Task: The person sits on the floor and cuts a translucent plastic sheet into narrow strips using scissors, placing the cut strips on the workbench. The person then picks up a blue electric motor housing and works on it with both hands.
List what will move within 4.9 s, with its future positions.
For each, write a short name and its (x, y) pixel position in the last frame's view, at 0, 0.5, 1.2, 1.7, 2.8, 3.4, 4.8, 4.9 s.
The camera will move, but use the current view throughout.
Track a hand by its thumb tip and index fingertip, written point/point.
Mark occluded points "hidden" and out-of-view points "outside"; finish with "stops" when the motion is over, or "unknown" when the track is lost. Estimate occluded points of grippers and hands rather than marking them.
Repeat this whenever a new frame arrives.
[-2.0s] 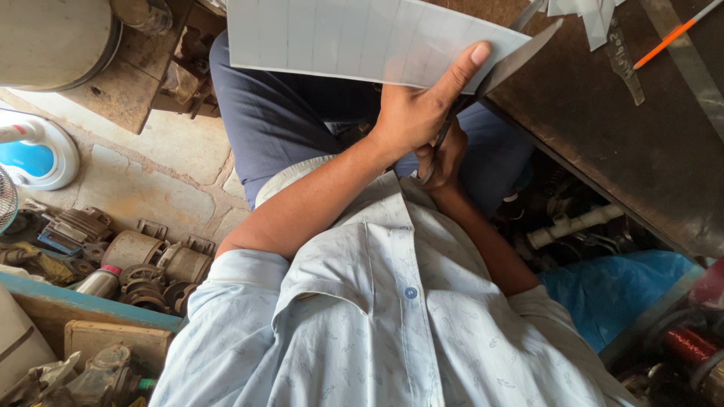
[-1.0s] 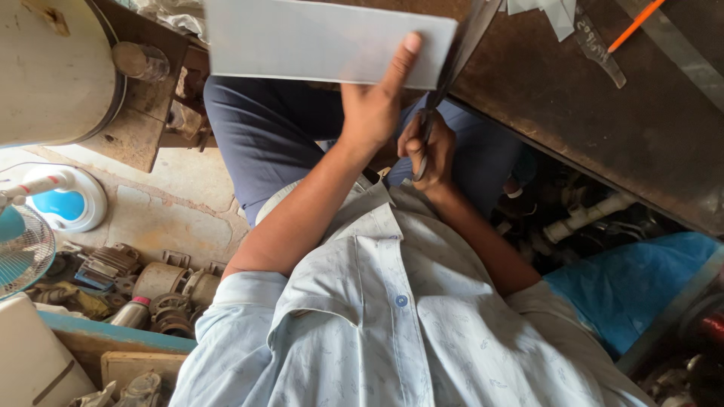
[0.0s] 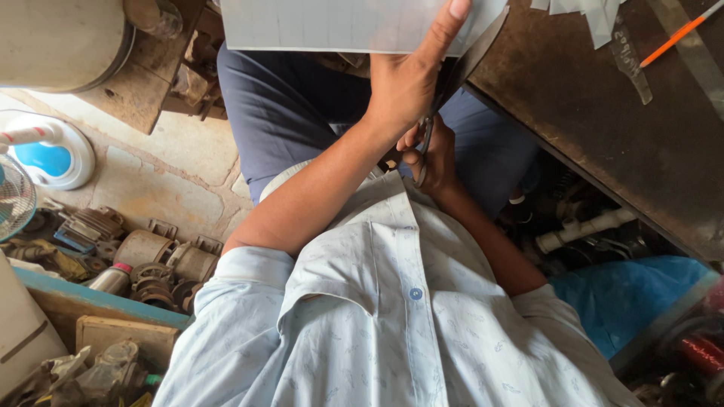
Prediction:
translucent plastic sheet: (356, 17) (353, 21) (366, 41) (368, 46) (365, 5) (370, 19) (376, 10) (381, 14)
large metal scissors: (445, 88) (443, 89) (456, 96) (456, 102) (439, 82) (448, 85) (449, 81) (452, 81)
left hand: (458, 13)/(464, 26) (459, 16)/(464, 19) (468, 47)/(465, 51) (474, 55)/(471, 58) outside/(441, 2) (448, 8)/(455, 28) (454, 1)/(457, 20) (461, 7)/(455, 25)
right hand: (409, 160)/(410, 133) (406, 150)/(412, 137) (411, 146)/(416, 117) (406, 143)/(414, 120) (409, 159)/(411, 132) (408, 156)/(415, 134) (403, 137)/(416, 135) (406, 145)/(416, 132)

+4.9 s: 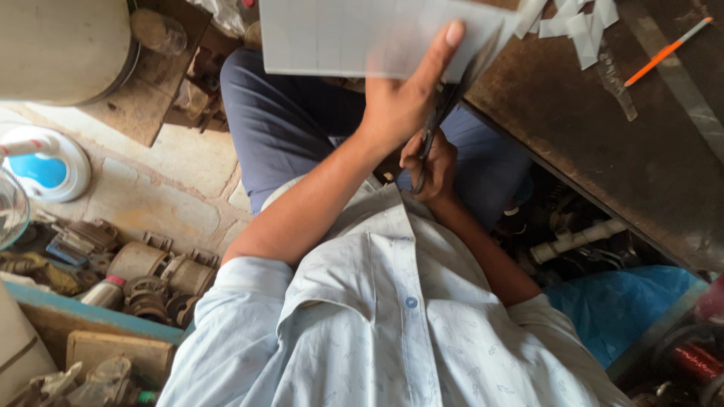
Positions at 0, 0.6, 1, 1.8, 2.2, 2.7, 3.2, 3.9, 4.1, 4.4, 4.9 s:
translucent plastic sheet: (382, 36) (395, 58) (413, 55) (374, 20) (384, 30) (384, 31) (384, 27) (399, 54) (398, 51) (396, 49) (411, 50)
large metal scissors: (448, 97) (461, 116) (463, 112) (440, 93) (441, 91) (442, 94) (443, 90) (452, 107) (452, 106) (450, 103) (457, 104)
left hand: (458, 30)/(451, 47) (473, 75)/(469, 85) (463, 70)/(453, 82) (413, 8)/(419, 5) (434, 18)/(438, 34) (434, 20)/(440, 35) (434, 15)/(440, 33) (452, 52)/(450, 61) stops
right hand: (405, 159)/(413, 146) (412, 149)/(420, 138) (436, 147)/(431, 137) (410, 169)/(411, 146) (410, 164)/(412, 146) (405, 158)/(411, 146) (401, 148)/(414, 148) (413, 155)/(417, 145) (412, 151)/(418, 145) (411, 144)/(418, 146) (430, 143)/(426, 139)

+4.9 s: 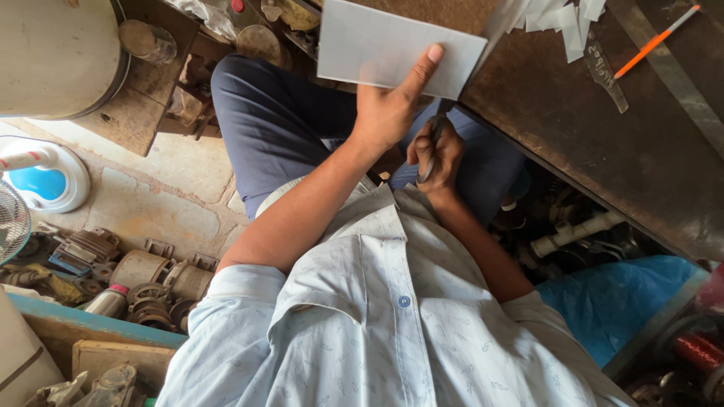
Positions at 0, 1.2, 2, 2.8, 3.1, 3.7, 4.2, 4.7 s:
translucent plastic sheet: (398, 50) (383, 32) (383, 32) (395, 61) (405, 57) (391, 35) stops
large metal scissors: (448, 102) (432, 91) (434, 88) (441, 110) (444, 107) (448, 95) (429, 91) (431, 95)
left hand: (438, 51)/(434, 59) (425, 23)/(431, 25) (425, 23)/(430, 23) (446, 65)/(444, 70) (451, 69)/(445, 77) (421, 31)/(420, 29) (427, 24)/(434, 26) (434, 27)/(438, 30)
right hand: (422, 142)/(419, 138) (399, 160)/(403, 145) (392, 147)/(407, 147) (404, 143)/(412, 137) (412, 142)/(415, 130) (418, 158)/(411, 137) (398, 167)/(403, 145) (395, 159)/(402, 146)

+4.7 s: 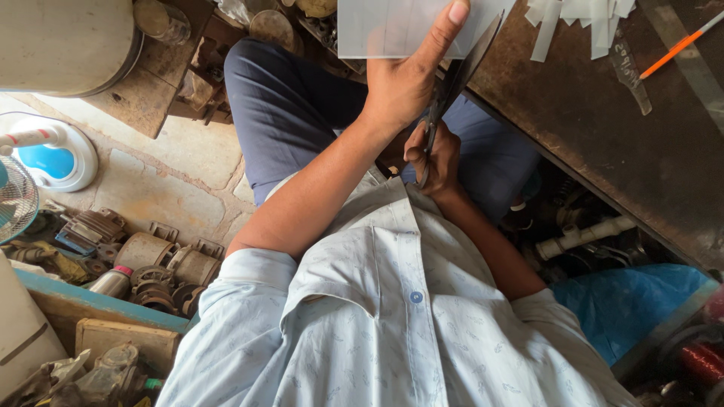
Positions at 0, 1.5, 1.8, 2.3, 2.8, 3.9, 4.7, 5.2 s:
translucent plastic sheet: (416, 25) (425, 57) (452, 53) (415, 18) (429, 23) (434, 23) (446, 49) (445, 51)
large metal scissors: (448, 88) (455, 105) (469, 101) (450, 85) (449, 83) (454, 82) (462, 99) (460, 102)
left hand: (458, 17)/(461, 21) (471, 61)/(465, 68) (462, 50)/(462, 60) (414, 3)/(425, 4) (431, 13)/(442, 14) (438, 12)/(448, 27) (461, 48)/(464, 55) (460, 54)/(460, 63)
right hand: (408, 152)/(414, 139) (414, 138)/(421, 131) (440, 139)/(436, 132) (416, 160)/(417, 135) (412, 158)/(418, 136) (410, 142)/(421, 137) (421, 146)/(426, 133) (427, 143)/(428, 133)

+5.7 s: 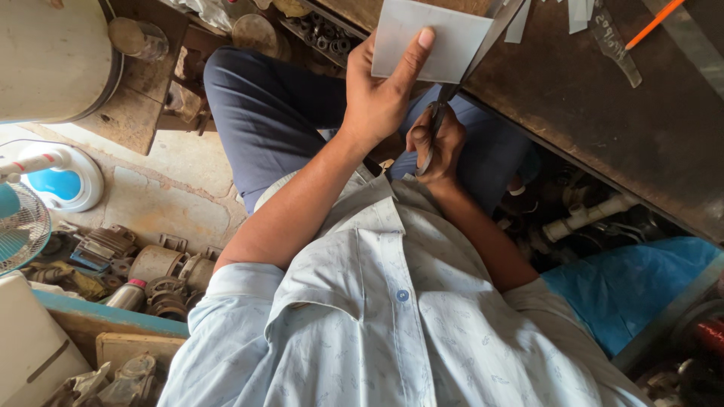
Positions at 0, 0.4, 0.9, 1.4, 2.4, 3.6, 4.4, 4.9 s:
translucent plastic sheet: (428, 43) (406, 18) (409, 16) (408, 18) (420, 46) (410, 32) (410, 22) (414, 26)
large metal scissors: (449, 92) (440, 79) (427, 77) (429, 78) (435, 93) (432, 86) (421, 81) (423, 85)
left hand: (426, 39)/(434, 39) (399, 9)/(409, 20) (406, 5)/(418, 2) (408, 7)/(423, 13) (423, 44)/(431, 45) (411, 31)/(418, 29) (412, 12)/(423, 12) (420, 21)/(429, 14)
right hand: (419, 130)/(420, 127) (409, 143)/(409, 124) (397, 153)/(404, 132) (395, 145)/(404, 132) (402, 142)/(407, 130) (409, 138)/(407, 127) (393, 158)/(402, 135) (392, 154)/(401, 134)

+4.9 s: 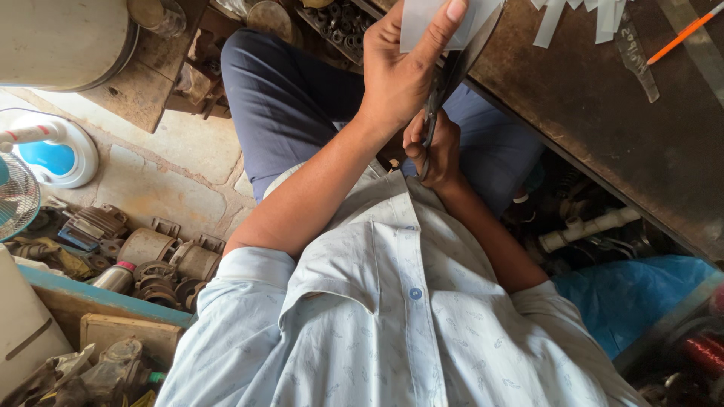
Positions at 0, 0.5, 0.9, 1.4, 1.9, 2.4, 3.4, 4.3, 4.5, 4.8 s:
translucent plastic sheet: (446, 21) (451, 20) (451, 15) (468, 48) (463, 48) (456, 54) (428, 0) (451, 9) (454, 7) (465, 7)
large metal scissors: (443, 84) (446, 83) (445, 81) (462, 96) (459, 96) (459, 96) (440, 76) (447, 73) stops
left hand: (453, 17)/(462, 11) (459, 13)/(467, 12) (453, 15)/(464, 12) (476, 54)/(482, 46) (472, 52)/(479, 45) (461, 59)/(461, 68) outside/(421, 3) (444, 4)/(453, 8) (447, 2)/(456, 9) (455, 5)/(463, 15)
right hand: (408, 150)/(416, 131) (409, 144)/(417, 134) (406, 140)/(418, 131) (421, 140)/(427, 104) (416, 130)/(421, 117) (426, 137)/(431, 122) (407, 148)/(414, 128) (410, 142)/(419, 132) stops

